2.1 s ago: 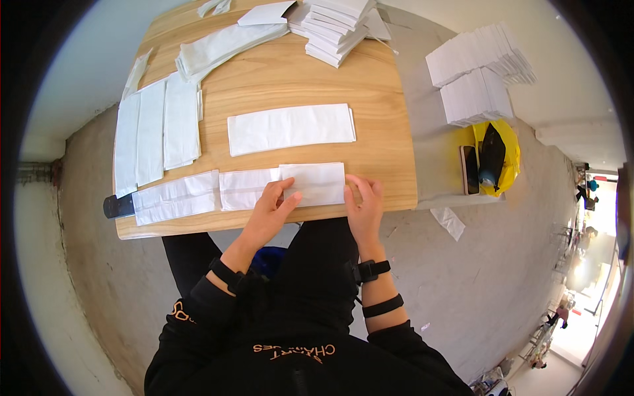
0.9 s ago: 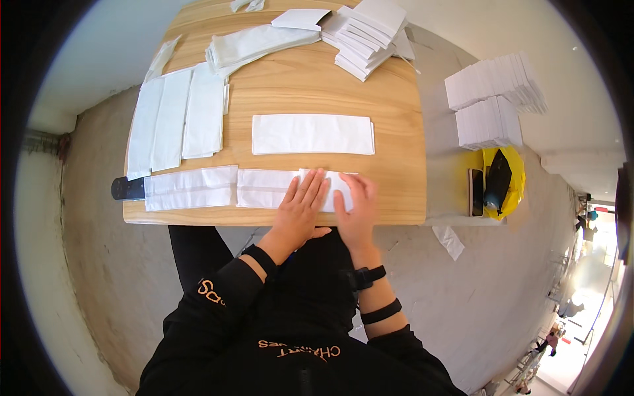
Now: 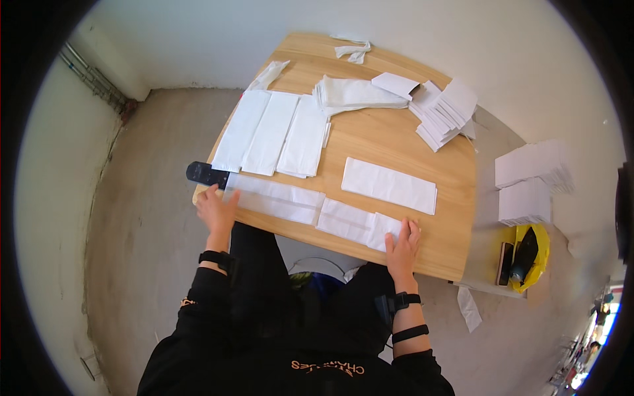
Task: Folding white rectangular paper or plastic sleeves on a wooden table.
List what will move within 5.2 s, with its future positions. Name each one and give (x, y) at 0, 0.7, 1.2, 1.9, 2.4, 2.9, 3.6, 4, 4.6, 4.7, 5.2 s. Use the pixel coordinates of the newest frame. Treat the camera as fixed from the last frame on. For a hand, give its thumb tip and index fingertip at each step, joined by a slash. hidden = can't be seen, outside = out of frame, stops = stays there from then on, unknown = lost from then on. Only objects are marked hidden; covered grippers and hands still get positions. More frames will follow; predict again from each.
white rectangular sleeve: (312, 210) (349, 223) (405, 228) (409, 240) (406, 240) (417, 241) (418, 240) (410, 239) (408, 239) (408, 239) (413, 241)
left hand: (236, 193)/(221, 187) (332, 208)/(326, 182) (348, 239)/(336, 202) (354, 240)/(358, 235) (353, 240)/(358, 235) (352, 236)/(355, 231) (345, 226)/(341, 226) (394, 246)/(391, 239) (371, 257)/(380, 231) (373, 258)/(382, 227) (377, 267)/(380, 225)
right hand: (390, 236)/(408, 220) (321, 237)/(348, 210) (430, 225)/(437, 217) (444, 250)/(448, 246) (449, 259)/(463, 256) (384, 242)/(385, 226) (372, 241)/(381, 217) (412, 227)/(408, 224) (407, 233)/(417, 223) (407, 233)/(418, 223) (418, 236)/(426, 227)

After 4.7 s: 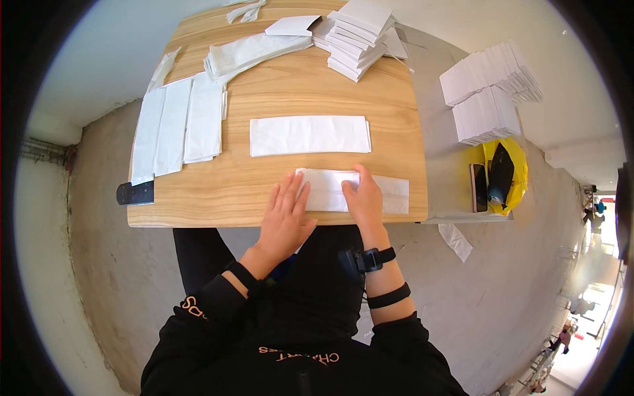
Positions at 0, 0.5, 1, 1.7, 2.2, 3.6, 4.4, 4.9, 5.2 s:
white rectangular sleeve: (310, 135) (310, 135) (310, 135) (310, 135) (309, 135) (245, 181) stops
left hand: (312, 221)/(308, 185) (323, 229)/(310, 182) (319, 232)/(305, 181) (273, 159)/(272, 144) (271, 148)/(269, 146) (286, 188)/(281, 185) (286, 199)/(284, 195) (278, 196)/(277, 195) (284, 201)/(283, 197)
right hand: (346, 181)/(356, 166) (360, 181)/(367, 169) (354, 202)/(355, 181) (365, 152)/(363, 144) (364, 149)/(364, 143) (299, 184)/(301, 174) (294, 196)/(297, 184) stops

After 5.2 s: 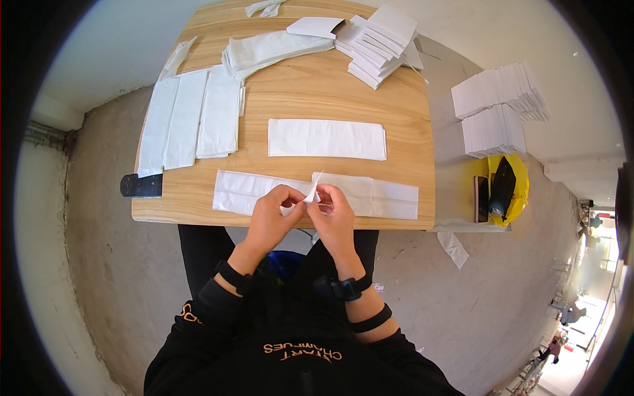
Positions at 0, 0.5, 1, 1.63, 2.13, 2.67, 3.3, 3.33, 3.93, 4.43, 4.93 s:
white rectangular sleeve: (365, 196) (365, 196) (365, 196) (365, 196) (365, 196) (365, 196) (365, 196) (365, 196) (365, 196) (365, 196) (402, 202)
white rectangular sleeve: (263, 186) (265, 188) (266, 188) (264, 188) (297, 200) (316, 192) (318, 193) (315, 193) (312, 194) (288, 190) (292, 191)
left hand: (300, 204)/(299, 199) (301, 207)/(299, 195) (304, 207)/(302, 198) (298, 200)/(297, 198) (246, 208)/(245, 210) (267, 191)/(265, 189) (263, 195)/(261, 193) (259, 195)/(256, 193) (309, 225)/(306, 180) (328, 233)/(322, 183) (329, 234)/(324, 184)
right hand: (312, 200)/(317, 189) (320, 198)/(321, 191) (317, 199)/(318, 194) (317, 203)/(320, 197) (345, 201)/(348, 195) (365, 203)/(369, 201) (366, 205)/(376, 193) (366, 205)/(376, 193) (365, 205)/(377, 191) (387, 205)/(403, 194) (402, 203)/(409, 206)

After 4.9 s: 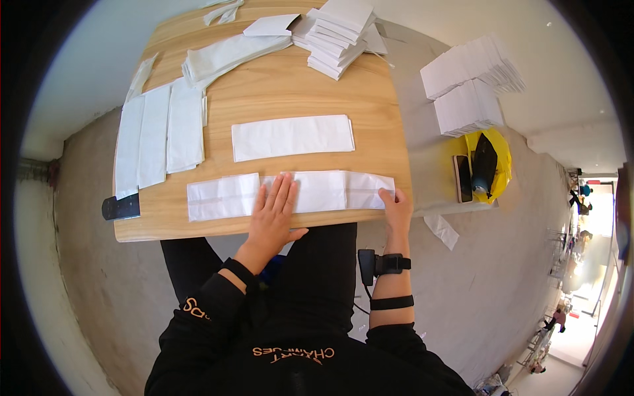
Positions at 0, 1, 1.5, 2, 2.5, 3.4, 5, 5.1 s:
white rectangular sleeve: (368, 191) (317, 181) (310, 189) (317, 190) (316, 190) (308, 190) hidden hidden
white rectangular sleeve: (260, 194) (257, 194) (257, 194) (257, 194) (257, 194) (261, 193) (318, 190) (318, 190)
left hand: (304, 232)/(291, 182) (300, 208)/(290, 186) (296, 209)/(286, 191) (311, 229)/(308, 185) (311, 231)/(300, 182) (200, 210)/(189, 210) (265, 212)/(264, 208) (265, 212)/(264, 207)
right hand: (376, 191)/(384, 193) (297, 207)/(303, 191) (337, 194)/(335, 180) (337, 195)/(335, 179) (342, 204)/(336, 175) (323, 205)/(328, 181) (376, 189)/(384, 183) (379, 190)/(388, 184)

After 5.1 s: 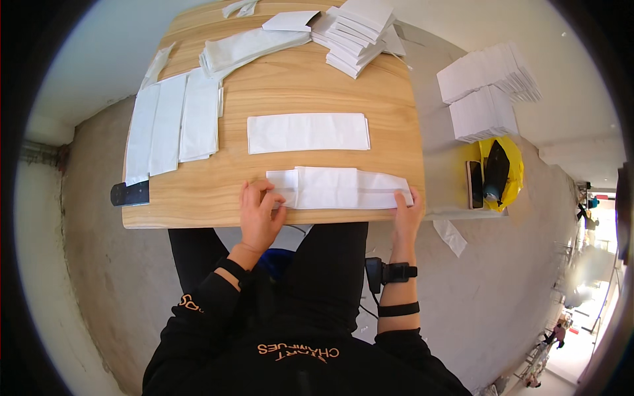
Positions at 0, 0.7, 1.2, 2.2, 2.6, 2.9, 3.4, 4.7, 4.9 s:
white rectangular sleeve: (337, 188) (351, 188) (347, 186) (336, 182) (336, 189) (336, 189) (339, 185) (346, 187) (346, 187)
left hand: (282, 205)/(281, 201) (281, 205)/(279, 200) (251, 199)/(247, 197) (329, 216)/(335, 197) (308, 208)/(293, 168) (323, 213)/(309, 170) (326, 217)/(310, 172) (277, 145)/(275, 143) (269, 145)/(267, 142)
right hand: (396, 192)/(405, 188) (314, 195)/(309, 181) (302, 199)/(301, 172) (344, 182)/(356, 167) (348, 181)/(357, 165) (350, 182)/(358, 167) (358, 194)/(356, 175) (370, 143)/(369, 141) (369, 138)/(368, 135)

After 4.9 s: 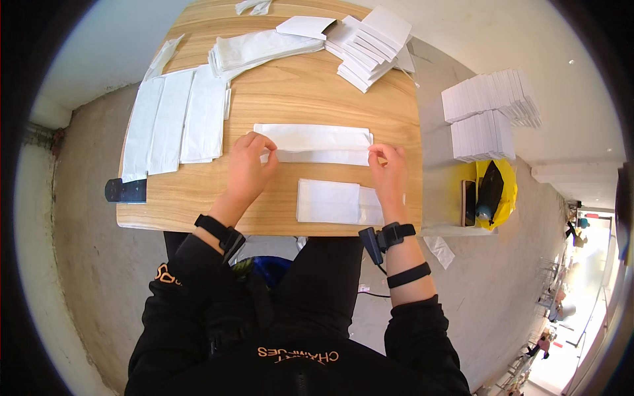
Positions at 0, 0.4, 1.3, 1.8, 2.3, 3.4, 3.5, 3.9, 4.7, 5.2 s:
white rectangular sleeve: (319, 143) (274, 184) (280, 187) (273, 193) (273, 197) (272, 201) (271, 198) (248, 202) (246, 202) (288, 213)
left hand: (272, 153)/(271, 150) (233, 202)/(230, 193) (280, 198)/(278, 194) unknown
right hand: (371, 154)/(371, 151) (326, 179)/(325, 173) (303, 200)/(344, 178) (311, 195)/(327, 180) (284, 211)/(307, 185) (312, 196)/(319, 188) (310, 198)/(314, 191) (303, 205)/(305, 198) (299, 210)/(302, 205) (343, 209)/(345, 204)

